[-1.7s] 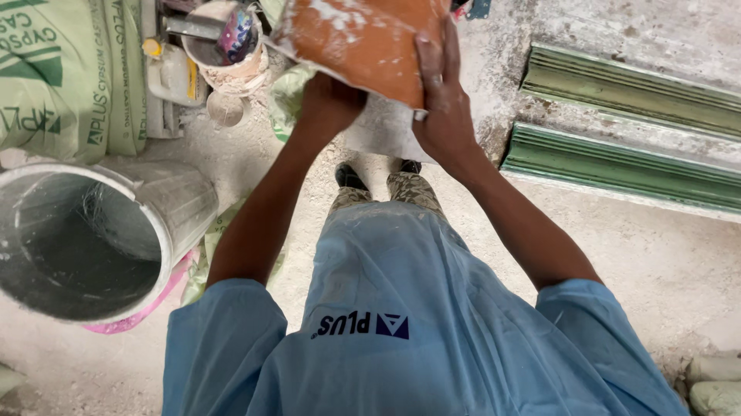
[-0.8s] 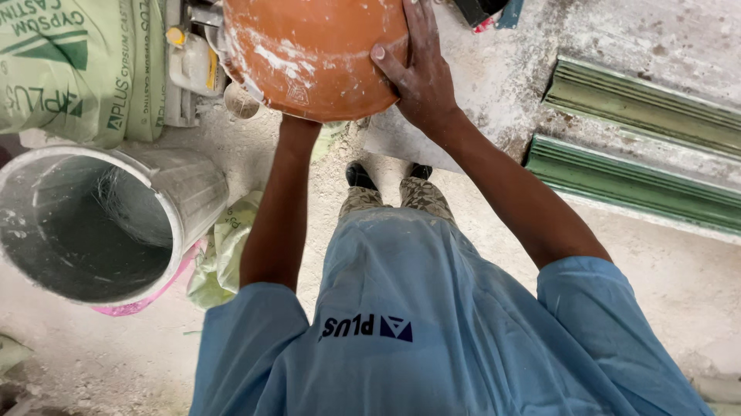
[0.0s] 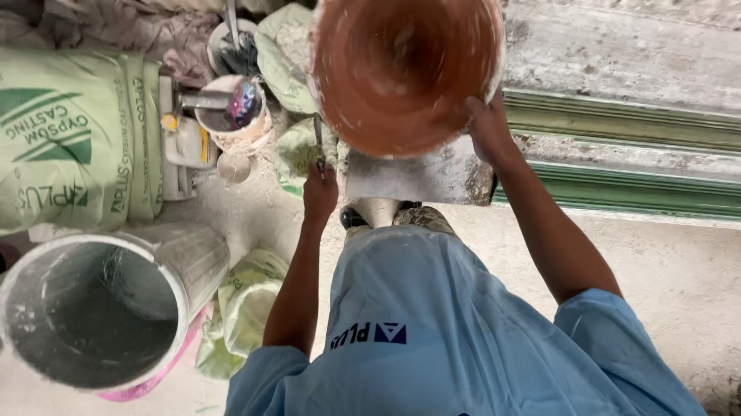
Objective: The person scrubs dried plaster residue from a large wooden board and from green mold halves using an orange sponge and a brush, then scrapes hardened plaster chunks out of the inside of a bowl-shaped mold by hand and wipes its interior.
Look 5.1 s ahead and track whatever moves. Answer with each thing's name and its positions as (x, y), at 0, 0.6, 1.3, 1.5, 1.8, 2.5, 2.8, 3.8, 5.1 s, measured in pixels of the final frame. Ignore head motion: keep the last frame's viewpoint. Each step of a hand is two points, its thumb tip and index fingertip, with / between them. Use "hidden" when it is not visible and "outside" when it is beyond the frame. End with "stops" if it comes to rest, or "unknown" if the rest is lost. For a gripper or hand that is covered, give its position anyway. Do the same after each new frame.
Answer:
orange bowl-shaped mold: (405, 67) (431, 137) (401, 167) (399, 170) (392, 167) (391, 147) (384, 131) (380, 127) (374, 124)
wide yellow brush with wooden handle: hidden outside outside outside outside outside outside (379, 170) hidden
flat purple scraper: (318, 139) (395, 3) (374, 28) stops
left hand: (329, 161)/(325, 161) (393, 14)/outside outside outside outside outside outside (390, 167)/(389, 155) (383, 177)/(381, 164)
right hand: (467, 103)/(470, 75) (484, 139)/(476, 129) (457, 159)/(442, 157) (452, 161)/(444, 164) (444, 148)/(443, 148) (446, 142)/(435, 144) (442, 149)/(439, 133) (424, 179)/(440, 134) (410, 187)/(432, 139)

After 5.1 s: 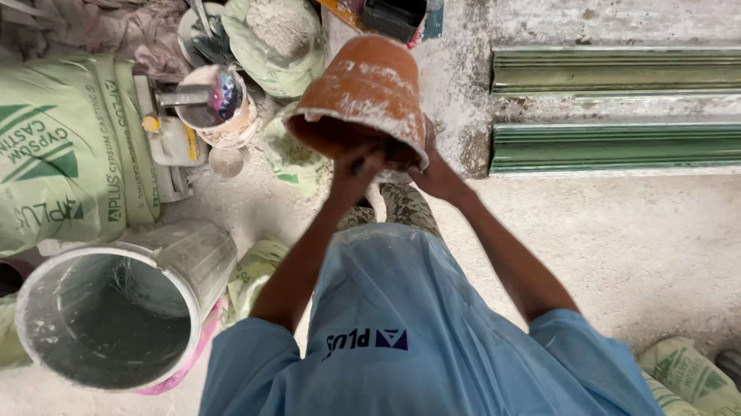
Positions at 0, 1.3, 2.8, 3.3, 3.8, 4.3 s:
orange bowl-shaped mold: (362, 102) (382, 115) (381, 114) (376, 105) (368, 109) (353, 107)
wide yellow brush with wooden handle: hidden (365, 141) (388, 109) (406, 101) (371, 134) (393, 121)
left hand: (379, 158)/(375, 145) (377, 132)/(370, 125) (415, 117)/(414, 108) (399, 94)/(404, 89) (391, 106)/(400, 95) (391, 124)/(400, 120)
right hand: (408, 166)/(427, 112) (419, 174)/(438, 110) (440, 96)/(436, 63) (398, 68)/(394, 37) (364, 62)/(356, 36) (338, 55)/(331, 40)

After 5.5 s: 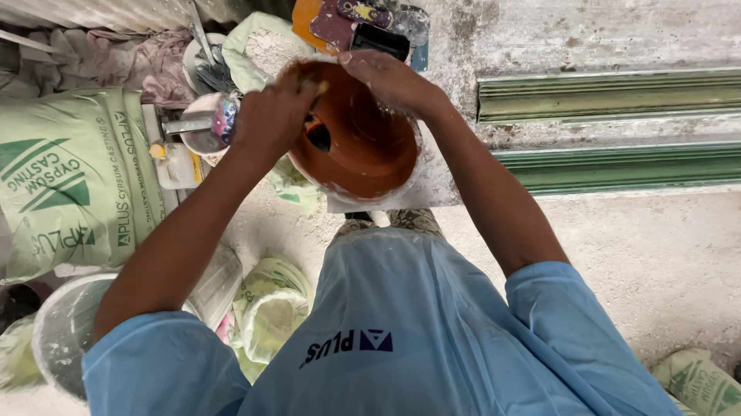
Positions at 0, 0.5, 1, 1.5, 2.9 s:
orange bowl-shaped mold: (353, 132) (376, 130) (396, 143) (396, 144) (555, 233)
wide yellow brush with wooden handle: (313, 110) (339, 74) outside outside outside
left hand: (310, 115)/(317, 103) (330, 74)/(337, 73) outside outside (541, 213)/(526, 204)
right hand: (345, 60)/(342, 61) (414, 73)/(395, 69) (447, 115)/(454, 104) (449, 121)/(446, 126) (576, 263)/(576, 240)

